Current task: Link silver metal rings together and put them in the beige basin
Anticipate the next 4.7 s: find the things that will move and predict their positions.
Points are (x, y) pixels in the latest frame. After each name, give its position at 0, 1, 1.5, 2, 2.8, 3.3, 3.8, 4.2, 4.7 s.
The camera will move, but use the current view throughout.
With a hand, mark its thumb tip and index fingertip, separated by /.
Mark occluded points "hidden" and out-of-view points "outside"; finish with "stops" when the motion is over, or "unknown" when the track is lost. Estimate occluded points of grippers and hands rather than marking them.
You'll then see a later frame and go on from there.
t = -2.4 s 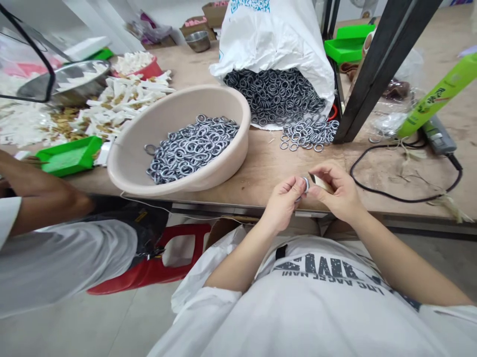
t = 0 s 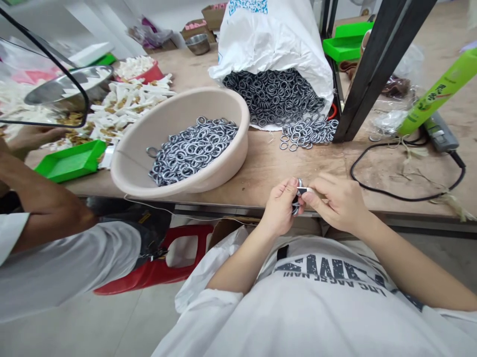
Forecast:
small trimming knife with pale handle: (306, 189) (308, 169) (307, 177) (302, 189) (310, 143) (312, 172) (318, 172) (306, 189) (310, 172)
bunch of silver rings: (296, 203) (293, 198) (290, 202) (290, 204) (280, 191) (292, 200) (290, 201) (290, 201) (289, 205)
silver ring: (293, 147) (296, 181) (293, 183) (293, 183) hidden hidden hidden hidden hidden
silver ring: hidden hidden hidden hidden (300, 155) (296, 180) (298, 184) (300, 185) (305, 198)
left hand: (298, 177)/(299, 194) (291, 171)/(302, 186) (292, 173)/(295, 194) (294, 178)/(297, 198) (278, 168)/(285, 182) (296, 175)/(298, 188) (299, 179)/(300, 193) (299, 182)/(298, 195) (303, 190)/(302, 204)
right hand: (304, 197)/(313, 202) (296, 169)/(298, 180) (297, 183)/(301, 185) (299, 190)/(311, 198) (297, 147)/(301, 156) (298, 177)/(298, 172) (304, 177)/(311, 185) (303, 196)/(318, 201) (308, 175)/(320, 187)

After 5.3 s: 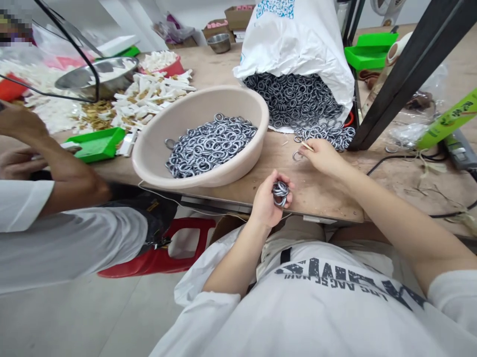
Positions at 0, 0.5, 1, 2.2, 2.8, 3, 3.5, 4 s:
small trimming knife with pale handle: (307, 146) (322, 181) (319, 192) (325, 164) (323, 190) (320, 191) (330, 164) (313, 139)
bunch of silver rings: (280, 193) (308, 206) (307, 205) hidden (307, 199) (308, 202) (305, 195) (249, 129)
silver ring: (297, 156) (305, 167) (318, 186) hidden hidden hidden hidden hidden
silver ring: hidden hidden hidden (305, 165) (312, 185) (314, 184) (308, 186) hidden
left hand: (281, 171)/(288, 181) (311, 176)/(310, 194) (311, 177)/(311, 193) (300, 160)/(302, 169) (315, 176)/(309, 194) (316, 178)/(311, 194) (309, 181)/(308, 196) (259, 130)/(257, 120)
right hand: (297, 150)/(301, 157) (311, 182)/(312, 179) (314, 198)/(323, 204) (310, 161)/(307, 166) (317, 197)/(320, 197) (316, 198)/(323, 203) (327, 162)/(330, 172) (307, 142)/(316, 134)

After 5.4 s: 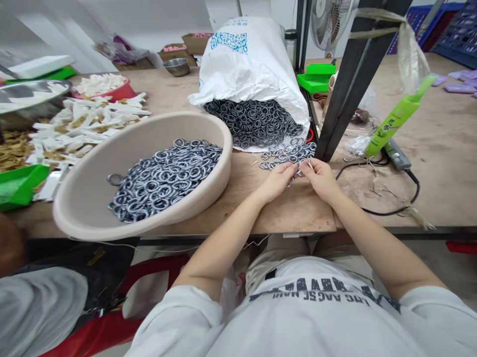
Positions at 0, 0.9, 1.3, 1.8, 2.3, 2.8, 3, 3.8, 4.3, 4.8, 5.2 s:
small trimming knife with pale handle: (311, 165) (304, 168) (302, 168) (307, 168) (310, 163) (309, 162) (313, 159) (299, 163) (292, 165) (303, 155) (299, 161)
bunch of silver rings: hidden (290, 177) (289, 178) (290, 169) (295, 169) (296, 169) (296, 167) (298, 171) (267, 154) (281, 169) (283, 170)
left hand: (300, 165)/(297, 175) (298, 160)/(293, 173) (299, 162)/(293, 175) (294, 157)/(294, 165) (299, 164)/(302, 168) (301, 165)/(298, 170) (298, 163)/(296, 168) (299, 166)/(297, 170) (268, 153)/(270, 145) (285, 151)/(287, 160) (288, 154)/(292, 163)
right hand: (299, 164)/(301, 173) (299, 172)/(303, 177) (299, 169)/(301, 178) (293, 170)/(299, 173) (298, 164)/(300, 164) (300, 163)/(300, 161) (305, 159)/(302, 167) (311, 155)/(311, 168) (287, 170)/(291, 166) (291, 154)/(294, 158) (286, 164)/(287, 157)

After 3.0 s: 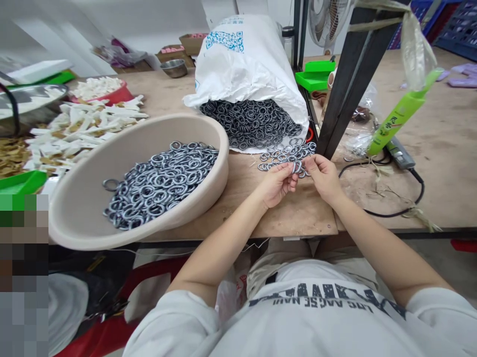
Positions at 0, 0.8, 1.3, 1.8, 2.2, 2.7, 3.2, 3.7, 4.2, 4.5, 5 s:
small trimming knife with pale handle: (313, 161) (299, 164) (292, 166) (302, 156) (298, 163) (302, 154) (291, 169) (287, 174) (301, 160) (301, 161) (290, 166)
bunch of silver rings: (295, 170) (297, 173) (265, 156) (280, 171) (282, 172) (281, 168) (281, 175) (265, 157) (285, 176) (284, 173) (281, 176)
left hand: (298, 165)/(295, 171) (298, 168)/(296, 173) (267, 155)/(268, 146) (283, 153)/(286, 161) (287, 157)/(291, 165) (279, 149)/(283, 172) (283, 152)/(284, 172) (264, 145)/(271, 151) (288, 157)/(292, 166) (290, 157)/(290, 168) (287, 157)/(285, 169)
right hand: (305, 161)/(302, 168) (310, 156)/(311, 169) (287, 171)/(291, 167) (290, 155)/(293, 159) (285, 167)/(285, 158) (292, 157)/(294, 164) (289, 166)/(292, 173) (283, 178)/(285, 173) (290, 159)/(292, 164) (289, 160)/(287, 156) (287, 167)/(289, 175)

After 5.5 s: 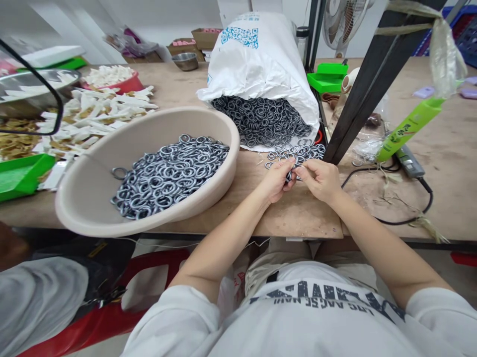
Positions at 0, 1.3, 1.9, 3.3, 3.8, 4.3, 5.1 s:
small trimming knife with pale handle: (300, 170) (309, 163) (300, 170) (317, 160) (311, 159) (303, 167) (301, 180)
bunch of silver rings: (289, 177) (291, 178) (289, 177) (285, 176) (293, 179) (292, 178) (279, 170)
left hand: (299, 157)/(294, 170) (303, 161)/(301, 169) (300, 158)/(295, 169) (293, 155)/(295, 166) (304, 161)/(299, 173) (302, 161)/(296, 171) (284, 156)/(287, 157)
right hand: (297, 169)/(296, 175) (300, 161)/(299, 164) (299, 170)/(301, 176) (304, 159)/(303, 164) (303, 158)/(301, 165) (299, 168)/(302, 177) (293, 190)/(295, 183)

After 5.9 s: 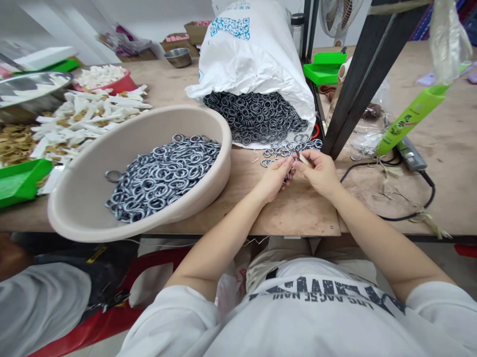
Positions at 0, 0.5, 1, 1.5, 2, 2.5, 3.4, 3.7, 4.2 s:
small trimming knife with pale handle: (304, 160) (297, 165) (296, 166) (295, 167) (301, 159) (293, 162) (297, 196) (297, 193) (297, 211)
bunch of silver rings: (288, 176) (284, 176) (284, 176) (283, 178) (286, 180) (256, 192) (284, 226) (283, 231) (286, 232)
left hand: (296, 156)/(292, 169) (293, 153)/(288, 166) (293, 154)/(287, 166) (293, 154)/(287, 166) (298, 158)/(291, 171) (263, 174)/(269, 174) (293, 202)/(292, 220) stops
right hand: (293, 162)/(294, 161) (292, 168)/(296, 175) (291, 169)/(295, 177) (290, 167)/(292, 177) (295, 157)/(297, 161) (292, 163)/(295, 164) (285, 204)/(288, 208) (295, 200)/(294, 206) (293, 219)/(300, 221)

